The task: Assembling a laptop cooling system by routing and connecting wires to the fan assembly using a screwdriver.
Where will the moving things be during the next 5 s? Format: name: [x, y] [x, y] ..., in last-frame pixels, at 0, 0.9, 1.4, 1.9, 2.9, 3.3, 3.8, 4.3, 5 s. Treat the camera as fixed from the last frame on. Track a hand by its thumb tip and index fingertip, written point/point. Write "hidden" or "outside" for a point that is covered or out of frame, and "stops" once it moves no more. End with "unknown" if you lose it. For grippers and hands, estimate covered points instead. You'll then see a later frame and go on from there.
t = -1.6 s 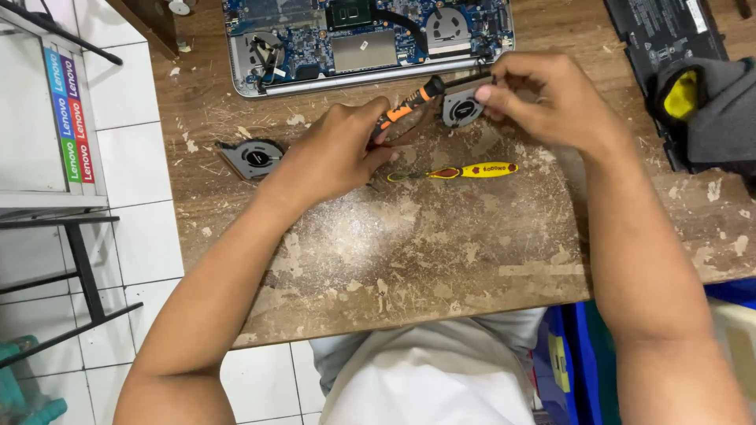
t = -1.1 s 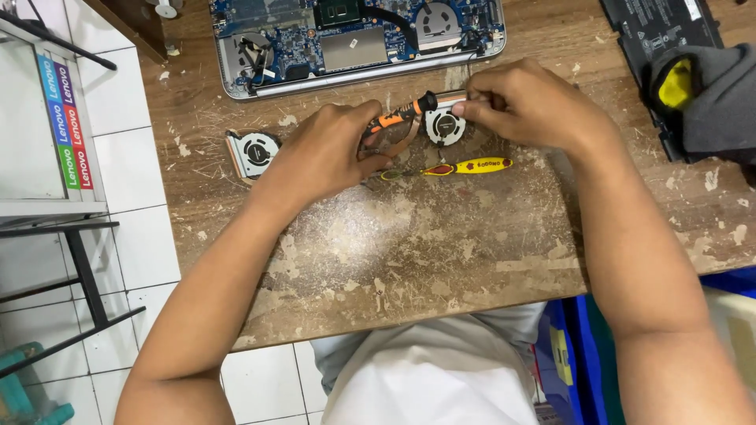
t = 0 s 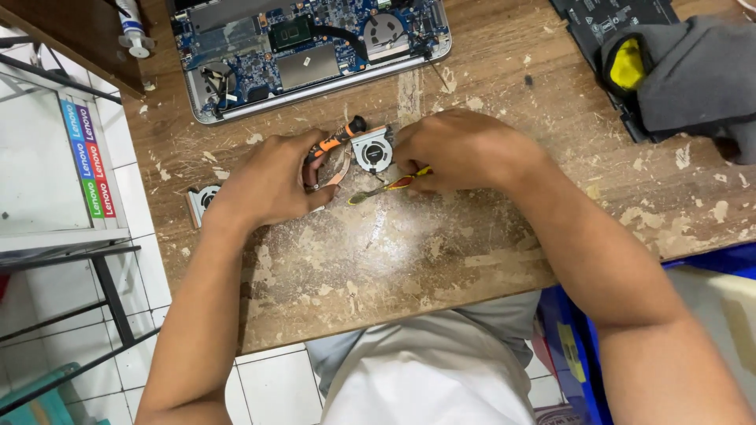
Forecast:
dual-fan copper heatsink assembly: [317, 197] [308, 206] [309, 210] stops
orange and black screwdriver: [325, 146] [330, 120] [333, 104] [341, 107] stops
small yellow brush: [408, 179] [421, 129] [427, 129] [412, 131] [407, 128] [409, 127] [416, 122] [426, 116] [423, 118]
left hand: [326, 198]/[325, 160] [326, 129]/[316, 116] [356, 142]/[342, 112] [375, 177]/[362, 135] stops
right hand: [421, 195]/[426, 183] [424, 130]/[423, 133] [424, 133]/[433, 135] [407, 130]/[429, 139] [400, 125]/[411, 131] [401, 126]/[407, 127] [409, 123]/[415, 126] [423, 119]/[424, 121] [418, 121]/[427, 130]

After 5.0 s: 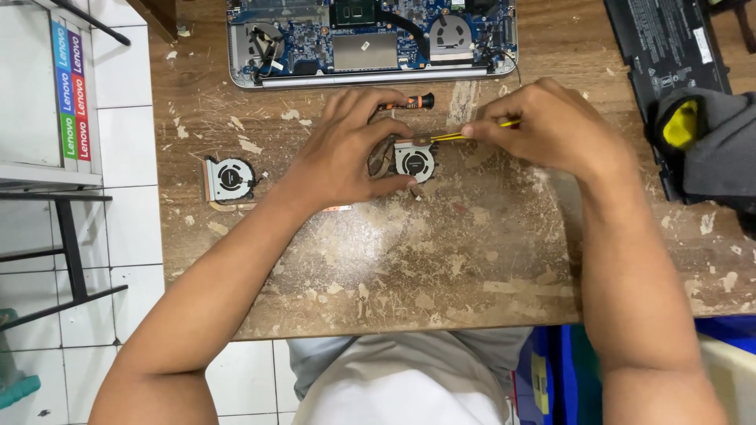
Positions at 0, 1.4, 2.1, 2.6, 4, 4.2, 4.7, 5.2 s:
small yellow brush: [470, 133] [449, 138] [446, 137] [452, 141] [451, 156] [453, 147] [463, 162] [476, 154]
left hand: [411, 189]/[411, 137] [410, 189]/[411, 138] [412, 189]/[412, 137] [410, 187]/[412, 137] [398, 153]/[408, 139] stops
right hand: [470, 136]/[474, 146] [446, 139]/[475, 164] [445, 138]/[452, 150] [450, 147]/[452, 145] [446, 161]/[444, 161] [453, 150]/[454, 157] [460, 166]/[463, 173] [472, 155]/[478, 165]

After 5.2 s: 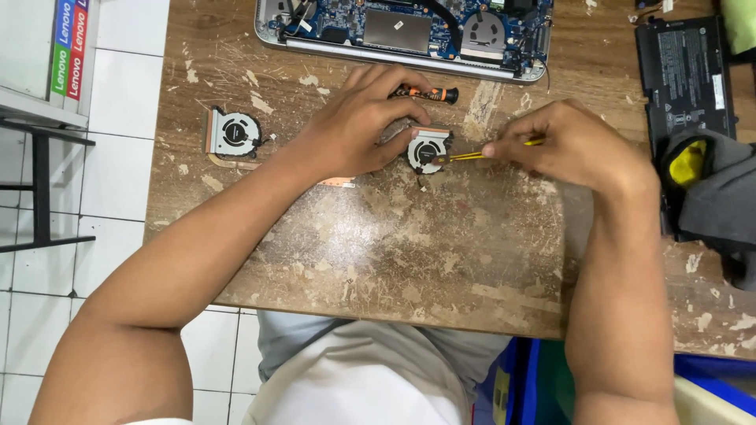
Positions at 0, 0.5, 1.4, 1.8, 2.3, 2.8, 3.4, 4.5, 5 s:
small yellow brush: [490, 152] [464, 151] [467, 134] [459, 134] [469, 134] [476, 136] [468, 138] [473, 138] [476, 140]
left hand: [415, 139]/[426, 126] [414, 142]/[426, 127] [399, 118]/[424, 123] [393, 121]/[425, 120] [391, 124]/[425, 120] [397, 132]/[421, 126] [390, 143]/[421, 132] [395, 155]/[421, 134] [397, 150]/[419, 134]
right hand: [487, 152]/[489, 165] [458, 155]/[456, 155] [469, 138]/[479, 157] [456, 136]/[466, 146] [463, 137]/[471, 132] [471, 135]/[486, 136] [466, 138]/[473, 143] [473, 142]/[473, 139] [474, 143]/[476, 148]

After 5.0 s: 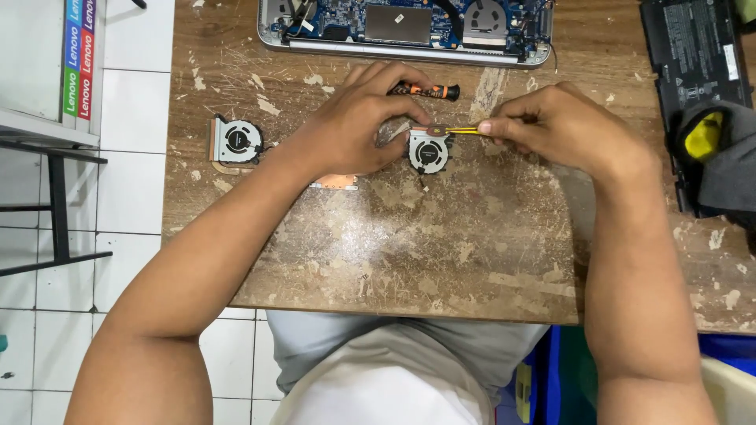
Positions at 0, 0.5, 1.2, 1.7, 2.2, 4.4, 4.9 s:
small yellow brush: [486, 130] [502, 137] [489, 137] [468, 152] [478, 139] [482, 138] [476, 138]
left hand: [407, 146]/[428, 129] [407, 148]/[428, 130] [407, 145]/[429, 128] [408, 142]/[428, 127] [408, 141]/[429, 127] [433, 156]/[426, 133] [435, 145]/[421, 134]
right hand: [484, 133]/[486, 139] [500, 139]/[515, 157] [488, 139]/[495, 148] [467, 155]/[457, 154] [473, 144]/[472, 143] [474, 31]/[501, 47] [471, 148]/[465, 136]

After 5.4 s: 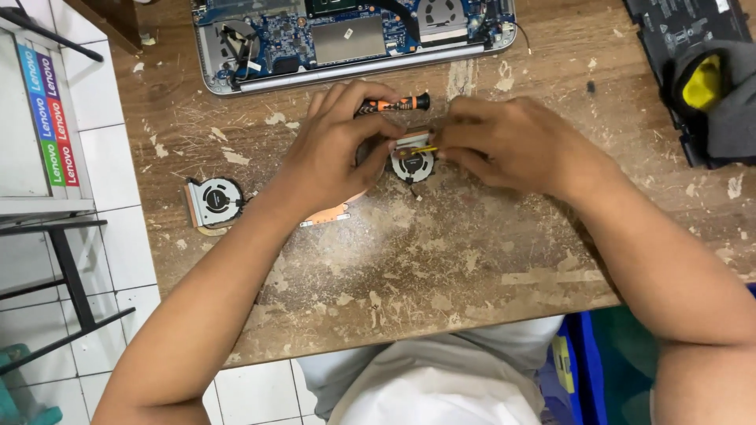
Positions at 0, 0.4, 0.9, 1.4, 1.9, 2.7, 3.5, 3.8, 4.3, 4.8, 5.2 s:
small yellow brush: [437, 148] [432, 160] [438, 140] [431, 146] [443, 139] [452, 143] [446, 166] [435, 174] [464, 154] [465, 157] [474, 130]
right hand: [444, 154]/[440, 152] [438, 160]/[433, 153] [452, 147]/[443, 149] [451, 147]/[443, 152] [453, 141]/[450, 147] [462, 148]/[452, 147] [453, 170]/[444, 169] [445, 176]/[437, 177] [464, 164]/[461, 166] [469, 162]/[458, 162] [470, 145]/[464, 143]

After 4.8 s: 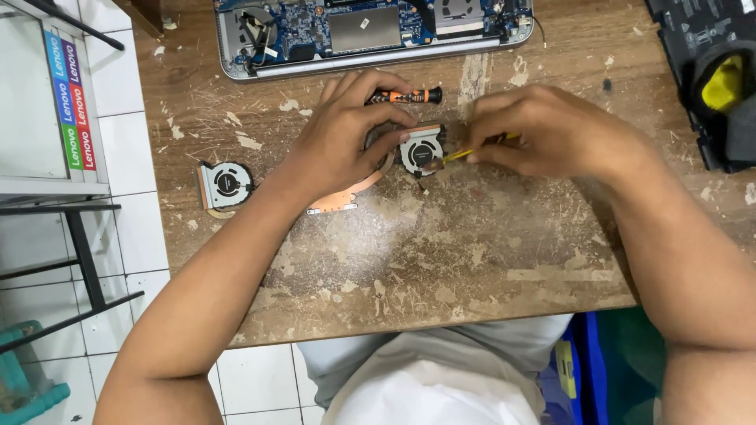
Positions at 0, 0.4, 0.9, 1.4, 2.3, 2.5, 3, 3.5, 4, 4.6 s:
small yellow brush: [475, 149] [485, 122] [466, 128] [438, 139] [466, 125] [440, 135] [441, 132] [449, 125] [447, 128] [481, 120]
left hand: [408, 144]/[413, 126] [406, 142]/[412, 126] [404, 139]/[413, 126] [396, 136]/[412, 127] [393, 133]/[411, 124] [394, 133]/[411, 126] [386, 128]/[411, 125] stops
right hand: [478, 154]/[468, 154] [480, 137]/[474, 135] [466, 139]/[462, 137] [443, 144]/[439, 138] [467, 125]/[473, 132] [446, 141]/[457, 143] [446, 139]/[449, 140] [447, 133]/[452, 130] [446, 132]/[452, 131] [479, 128]/[483, 125]

